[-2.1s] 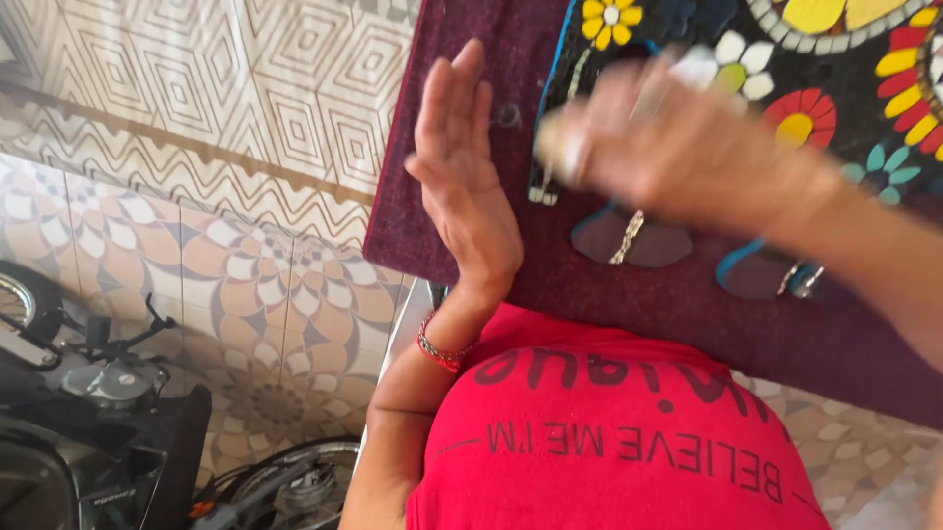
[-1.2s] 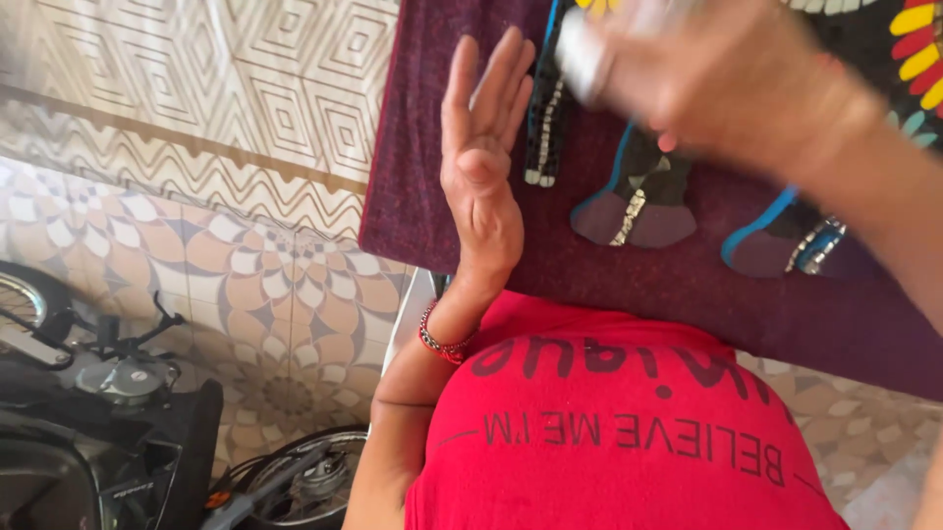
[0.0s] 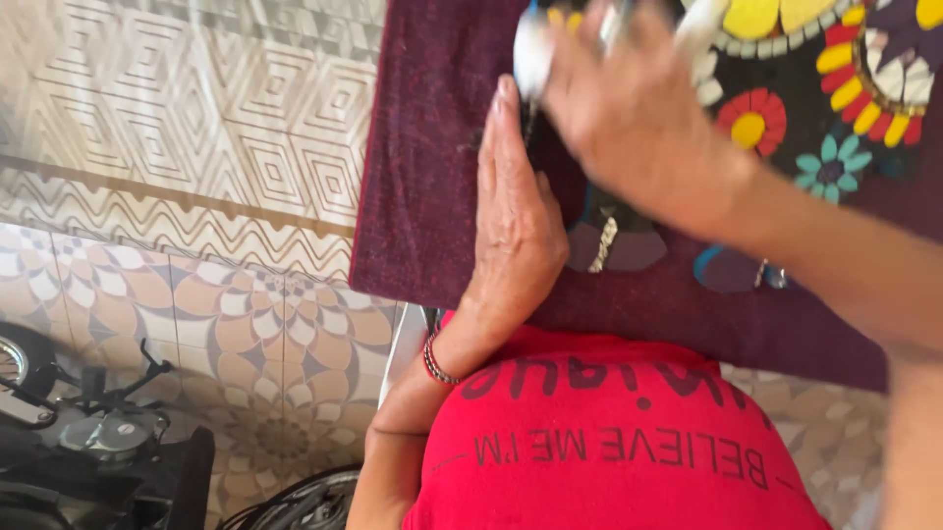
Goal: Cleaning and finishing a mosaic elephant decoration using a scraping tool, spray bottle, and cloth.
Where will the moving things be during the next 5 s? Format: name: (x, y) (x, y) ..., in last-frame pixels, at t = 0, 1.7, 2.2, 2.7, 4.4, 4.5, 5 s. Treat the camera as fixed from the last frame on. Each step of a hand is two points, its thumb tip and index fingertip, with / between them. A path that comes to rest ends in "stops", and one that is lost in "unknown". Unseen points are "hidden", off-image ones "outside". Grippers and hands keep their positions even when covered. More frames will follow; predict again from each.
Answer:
white cloth: (539, 53) (561, 6) outside outside hidden outside outside
mosaic elephant: (729, 74) (742, 77) (776, 71) (747, 59) (757, 70) (746, 69) (738, 61)
right hand: (595, 47)/(584, 51) (610, 15)/(605, 41) outside (687, 4)/outside unknown

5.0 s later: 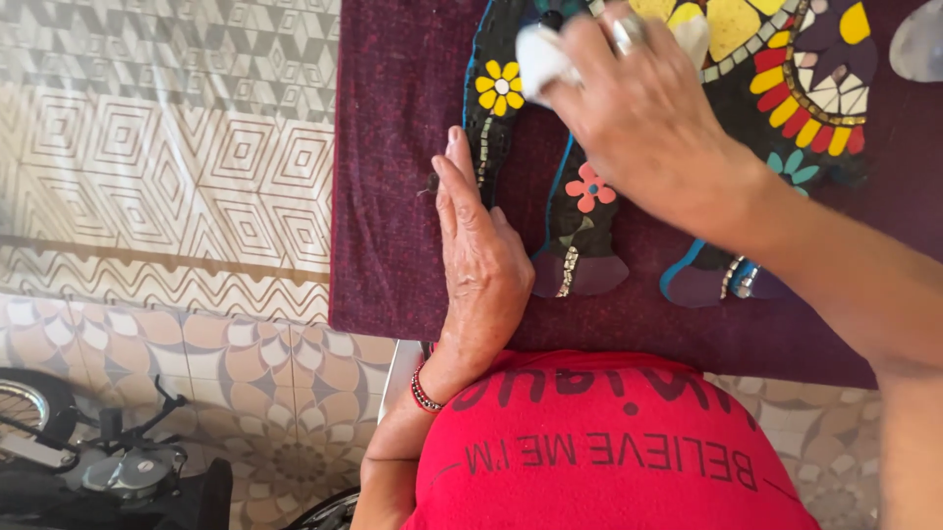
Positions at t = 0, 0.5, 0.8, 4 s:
white cloth: (548, 56) (476, 14) (609, 125) (600, 9)
mosaic elephant: (660, 110) (654, 114) (659, 90) (665, 130)
right hand: (551, 88)/(551, 66) (493, 39)/(485, 19) (598, 149)/(611, 149) (617, 29)/(604, 13)

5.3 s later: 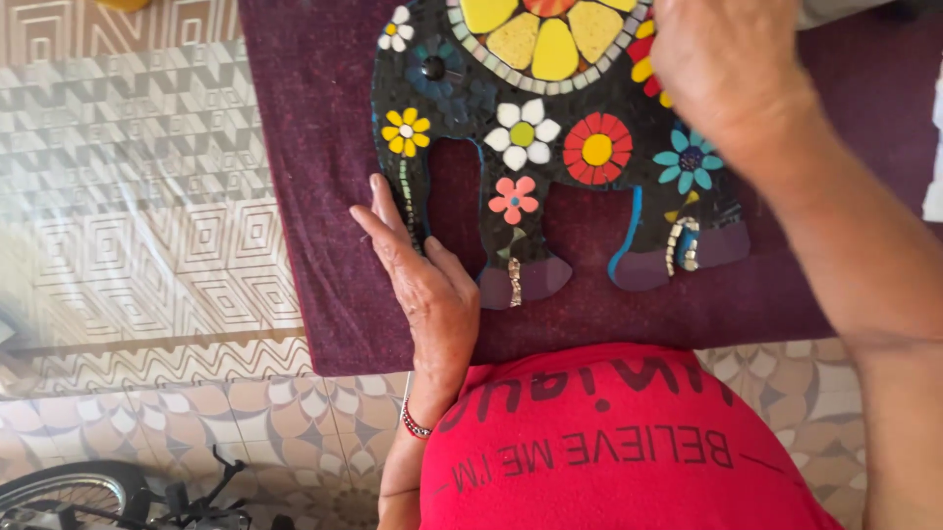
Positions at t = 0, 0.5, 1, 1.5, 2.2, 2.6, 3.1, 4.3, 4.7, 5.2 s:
white cloth: hidden hidden (649, 17) (650, 55) (651, 109) (623, 8) (593, 17) (533, 53) (528, 70) (524, 24)
mosaic elephant: (560, 112) (563, 109) (566, 113) (568, 118) (532, 148) (527, 149) (524, 148) (515, 158) stops
left hand: (424, 246)/(362, 209) (423, 248)/(362, 210) (424, 247)/(362, 208) (429, 234)/(388, 190) (531, 261)/(533, 215) (601, 265)/(576, 195) (588, 249)/(572, 191) (531, 221)/(491, 171) (509, 214)/(481, 165) (533, 207)/(480, 164)

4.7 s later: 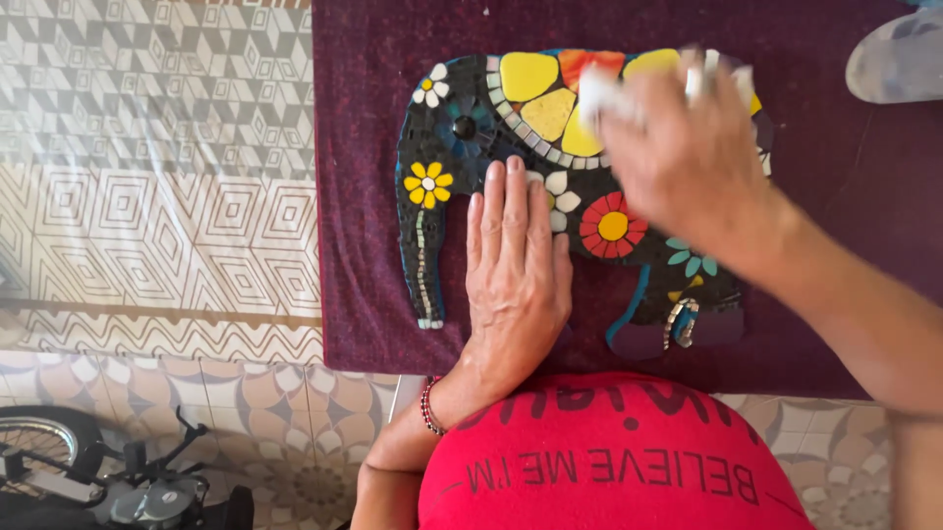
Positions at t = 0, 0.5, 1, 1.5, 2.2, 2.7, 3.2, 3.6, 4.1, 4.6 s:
white cloth: (607, 94) (612, 46) (582, 32) (529, 43) (550, 27) (769, 150) (744, 266) (757, 330) (750, 132) (755, 171)
left hand: (557, 235)/(539, 182) (583, 232)/(540, 181) (598, 237)/(538, 182) (600, 237)/(536, 184) (599, 233)/(536, 181) (608, 240)/(530, 178) (688, 285)/(695, 258) (672, 302)/(664, 293) (620, 223)/(600, 153) (617, 219)/(590, 146)
right hand: (583, 111)/(600, 105) (597, 63)/(610, 79) (581, 69)/(599, 78) (535, 77)/(557, 84) (552, 49)/(554, 51) (820, 97)/(748, 87) (761, 312)/(706, 262) (825, 313)/(782, 294) (731, 152)/(744, 142) (743, 190)/(749, 200)

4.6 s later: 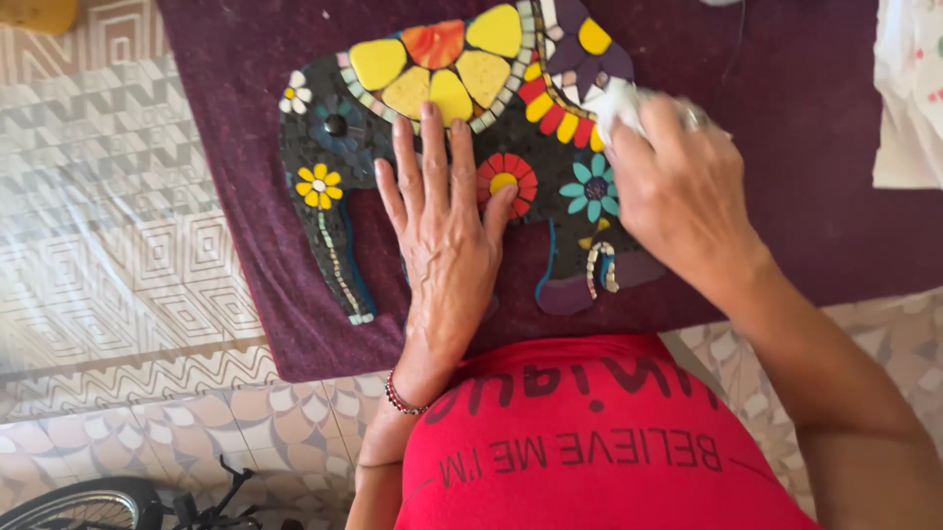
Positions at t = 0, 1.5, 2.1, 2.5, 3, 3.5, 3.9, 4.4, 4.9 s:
white cloth: (622, 107) (626, 141) (593, 147) (525, 26) (546, 159) (556, 129) (573, 55) (604, 174) (557, 77)
left hand: (511, 186)/(457, 122) (513, 187)/(451, 126) (489, 181)/(452, 124) (486, 185)/(452, 129) (479, 185)/(450, 128) stops
right hand: (616, 128)/(627, 136) (572, 161)/(573, 157) (525, 178)/(530, 168) (527, 45)/(538, 51) (547, 172)/(545, 162) (544, 157)/(551, 136) (569, 76)/(579, 67) (585, 194)/(604, 191) (599, 63)/(590, 91)

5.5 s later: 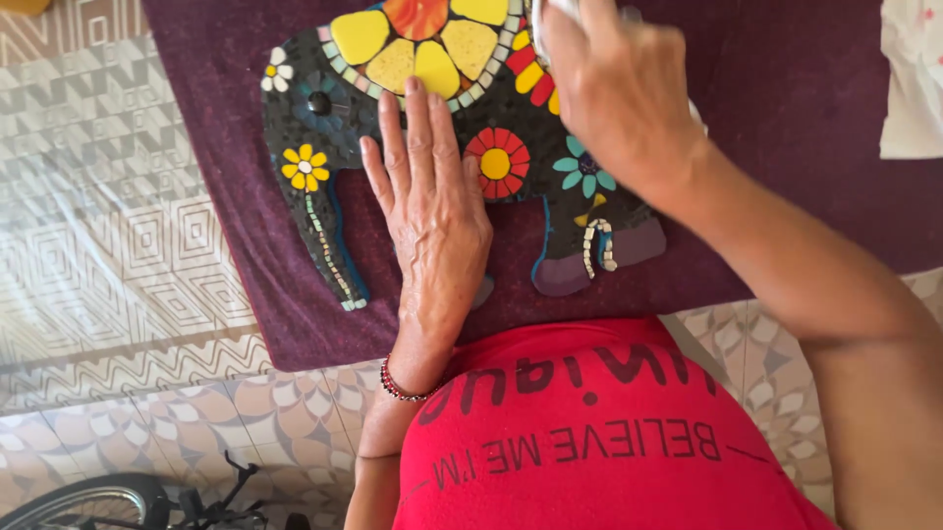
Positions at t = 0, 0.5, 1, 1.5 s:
white cloth: (551, 21) (588, 140) (596, 151) (613, 169)
right hand: (555, 25)/(571, 46) (595, 161)/(593, 155) (610, 176)/(603, 164) (618, 194)/(603, 177)

